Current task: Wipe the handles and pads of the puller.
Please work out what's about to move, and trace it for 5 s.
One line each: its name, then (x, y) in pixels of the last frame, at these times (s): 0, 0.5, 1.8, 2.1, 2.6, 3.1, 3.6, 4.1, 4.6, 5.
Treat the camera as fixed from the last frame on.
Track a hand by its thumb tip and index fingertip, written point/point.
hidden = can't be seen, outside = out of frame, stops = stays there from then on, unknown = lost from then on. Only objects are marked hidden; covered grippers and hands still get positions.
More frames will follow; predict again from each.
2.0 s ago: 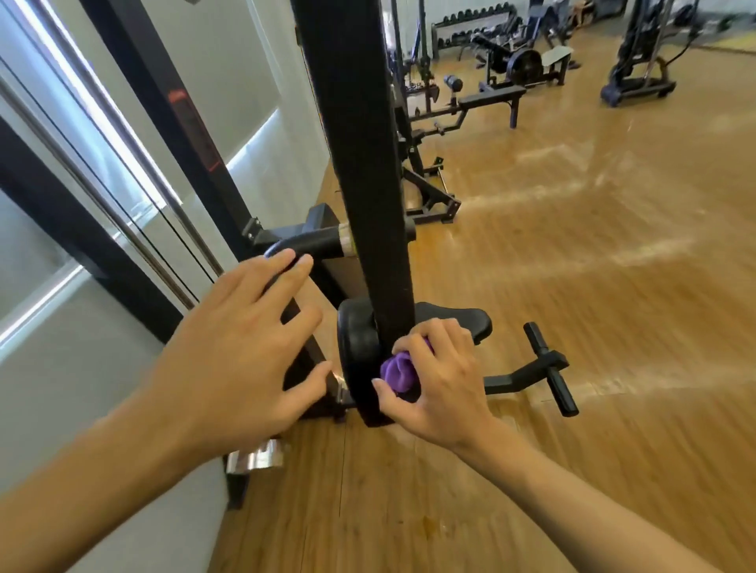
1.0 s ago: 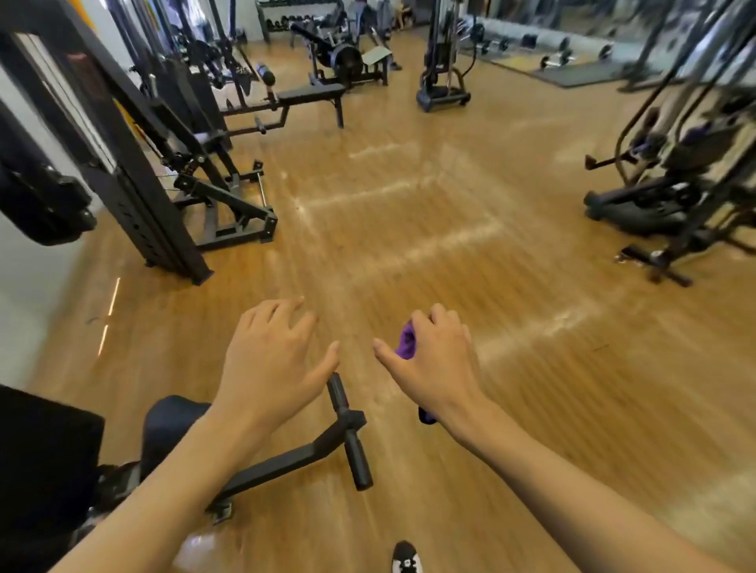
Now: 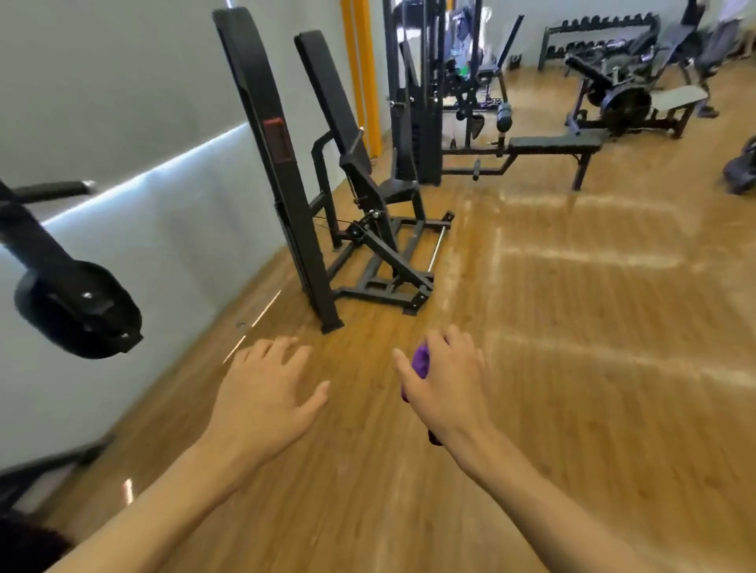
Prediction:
purple cleaning cloth: (422, 362) (354, 210) (115, 198) (61, 223) (12, 255) (2, 285) (16, 271) (33, 281) (28, 273) (9, 312)
left hand: (324, 382)/(304, 366) (299, 238)/(282, 246) (107, 222)/(99, 244) (67, 242)/(64, 266) (52, 262)/(58, 285) (22, 230)/(23, 242) outside (7, 205)/outside (4, 202)/outside (3, 205)/outside
right hand: (396, 350)/(420, 371) (333, 208)/(352, 215) (107, 204)/(119, 201) (60, 225)/(63, 229) (23, 254)/(15, 262) (10, 288)/outside (4, 267)/outside (37, 271)/(8, 294) (30, 267)/outside (16, 302)/outside

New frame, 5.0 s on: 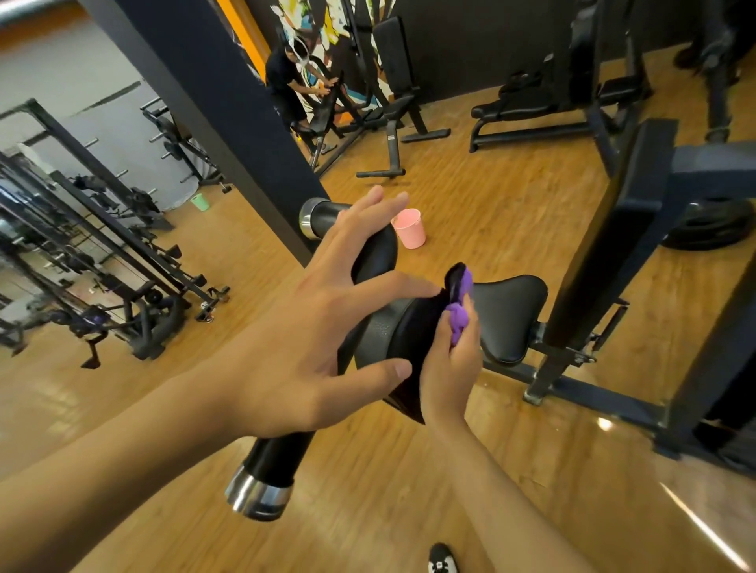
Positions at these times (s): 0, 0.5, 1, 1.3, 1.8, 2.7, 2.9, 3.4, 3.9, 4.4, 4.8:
purple cleaning cloth: (458, 310) (438, 306) (430, 285) (458, 328) (447, 306) (473, 302) (466, 294) (412, 333) (446, 265) (477, 279) (489, 323)
left hand: (411, 363)/(444, 295) (407, 360)/(442, 302) (407, 367)/(436, 306) (418, 368)/(435, 311) (425, 362)/(447, 307) (450, 338)/(459, 293) (446, 339)/(458, 297) (417, 361)/(453, 305) (440, 338)/(456, 297) (456, 327)/(460, 294) (443, 338)/(448, 303)
right hand: (445, 314)/(461, 291) (442, 296)/(453, 260) (414, 288)/(420, 259) (446, 321)/(455, 305) (436, 294)/(452, 267) (459, 289)/(460, 267) (458, 282)/(469, 259) (387, 336)/(403, 298) (428, 266)/(444, 237) (474, 280)/(476, 256) (486, 314)/(484, 294)

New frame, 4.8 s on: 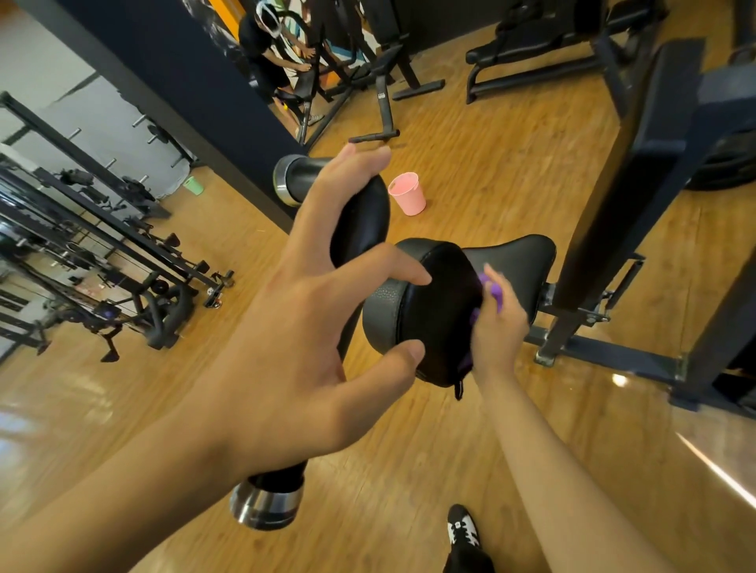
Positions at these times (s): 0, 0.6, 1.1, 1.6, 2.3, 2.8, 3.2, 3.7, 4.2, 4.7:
purple cleaning cloth: (490, 295) (478, 350) (465, 367) (482, 334) (440, 338) (410, 302) (431, 270) (439, 228) (419, 294) (500, 285)
left hand: (423, 345)/(431, 295) (413, 358)/(422, 306) (413, 353)/(423, 306) (425, 340)/(427, 300) (428, 340)/(435, 293) (413, 347)/(431, 267) (421, 325)/(410, 189) (428, 308)/(400, 146) (433, 302)/(413, 142) (435, 316)/(407, 159)
right hand: (487, 286)/(484, 265) (474, 342)/(482, 316) (465, 356)/(477, 327) (484, 324)/(494, 300) (430, 329)/(454, 294) (396, 290)/(414, 248) (422, 253)/(441, 218) (434, 212)/(449, 179) (397, 295)/(418, 248) (513, 269)/(501, 258)

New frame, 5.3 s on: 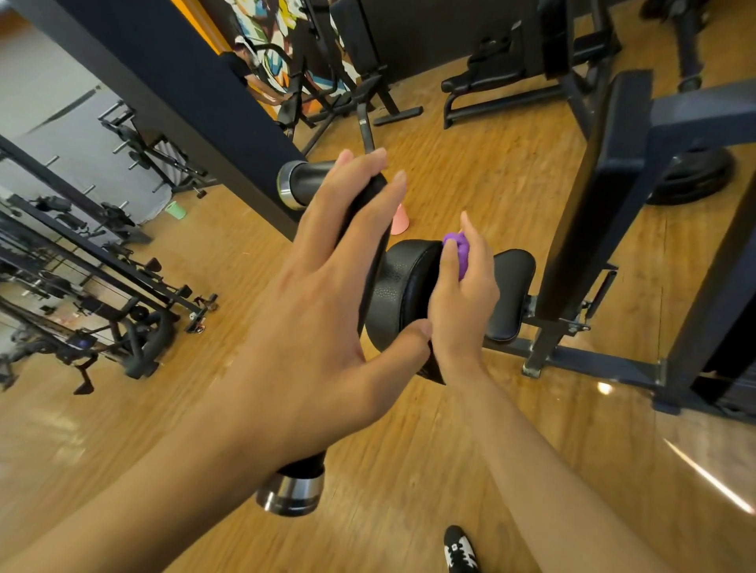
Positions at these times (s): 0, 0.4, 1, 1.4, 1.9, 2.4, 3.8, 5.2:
purple cleaning cloth: (457, 254) (436, 244) (412, 304) (428, 286) (481, 280) (455, 252) (420, 345) (456, 379)
left hand: (429, 315)/(402, 180) (432, 308)/(406, 170) (432, 300)/(414, 167) (430, 302)/(414, 173) (428, 330)/(418, 206) (433, 319)/(419, 196) (429, 315)/(422, 227) (399, 357)/(399, 247)
right hand: (452, 244)/(468, 217) (434, 234)/(447, 208) (388, 315)/(406, 262) (402, 286)/(419, 247) (480, 273)/(477, 258) (456, 244)/(451, 221) (419, 341)/(429, 308) (461, 369)/(468, 345)

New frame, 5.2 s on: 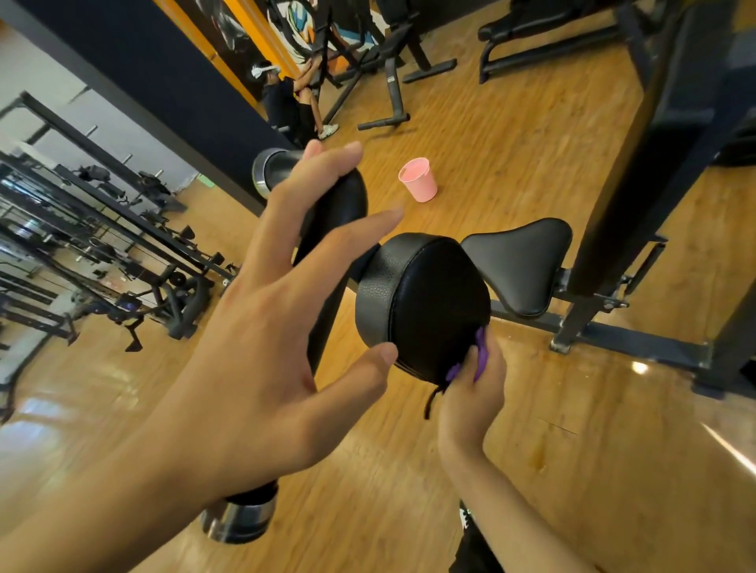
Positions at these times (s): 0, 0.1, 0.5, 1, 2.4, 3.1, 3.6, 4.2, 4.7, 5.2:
purple cleaning cloth: (472, 357) (476, 347) (479, 349) (486, 255) (425, 306) (485, 280) (497, 299) (506, 305) (499, 332) (472, 270)
left hand: (394, 344)/(400, 220) (383, 354)/(390, 231) (372, 359)/(380, 236) (409, 329)/(414, 207) (404, 332)/(407, 210) (395, 337)/(406, 219) (404, 340)/(415, 222) (418, 328)/(427, 213) (429, 315)/(441, 204) (430, 304)/(440, 201)
right hand: (478, 347)/(487, 322) (480, 336)/(488, 312) (481, 342)/(479, 325) (484, 252)/(493, 225) (402, 316)/(407, 275) (484, 272)/(483, 251) (499, 286)/(492, 268) (497, 296)/(507, 277) (491, 324)/(502, 300) (448, 255)/(480, 218)

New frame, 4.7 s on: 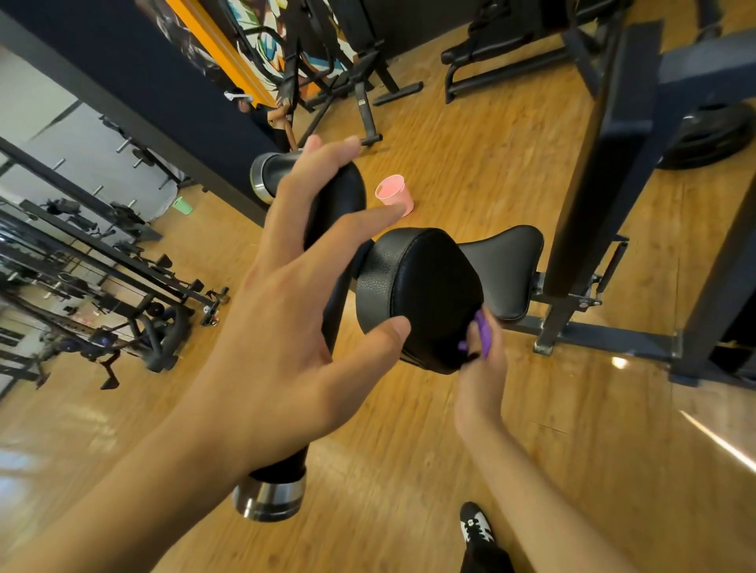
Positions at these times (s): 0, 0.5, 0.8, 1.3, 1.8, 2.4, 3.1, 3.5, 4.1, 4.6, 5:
purple cleaning cloth: (481, 334) (450, 276) (415, 265) (406, 294) (490, 269) (414, 305) (429, 297) (475, 320) (448, 266) (404, 264) (361, 306)
left hand: (409, 315)/(414, 214) (410, 305)/(413, 212) (415, 299)/(425, 202) (391, 316)/(424, 227) (384, 330)/(416, 260) (387, 324)/(418, 261) (378, 326)/(410, 271) (380, 330)/(408, 273) (401, 291)/(349, 136) (351, 248)/(331, 154) (314, 297)/(315, 265)
right hand: (473, 327)/(481, 303) (427, 264)/(453, 227) (408, 260)/(422, 213) (394, 292)/(398, 252) (484, 262)/(486, 245) (390, 321)/(402, 281) (422, 289)/(433, 250) (465, 317)/(476, 282) (433, 262)/(452, 223) (391, 271)/(384, 239) (349, 309)/(329, 294)

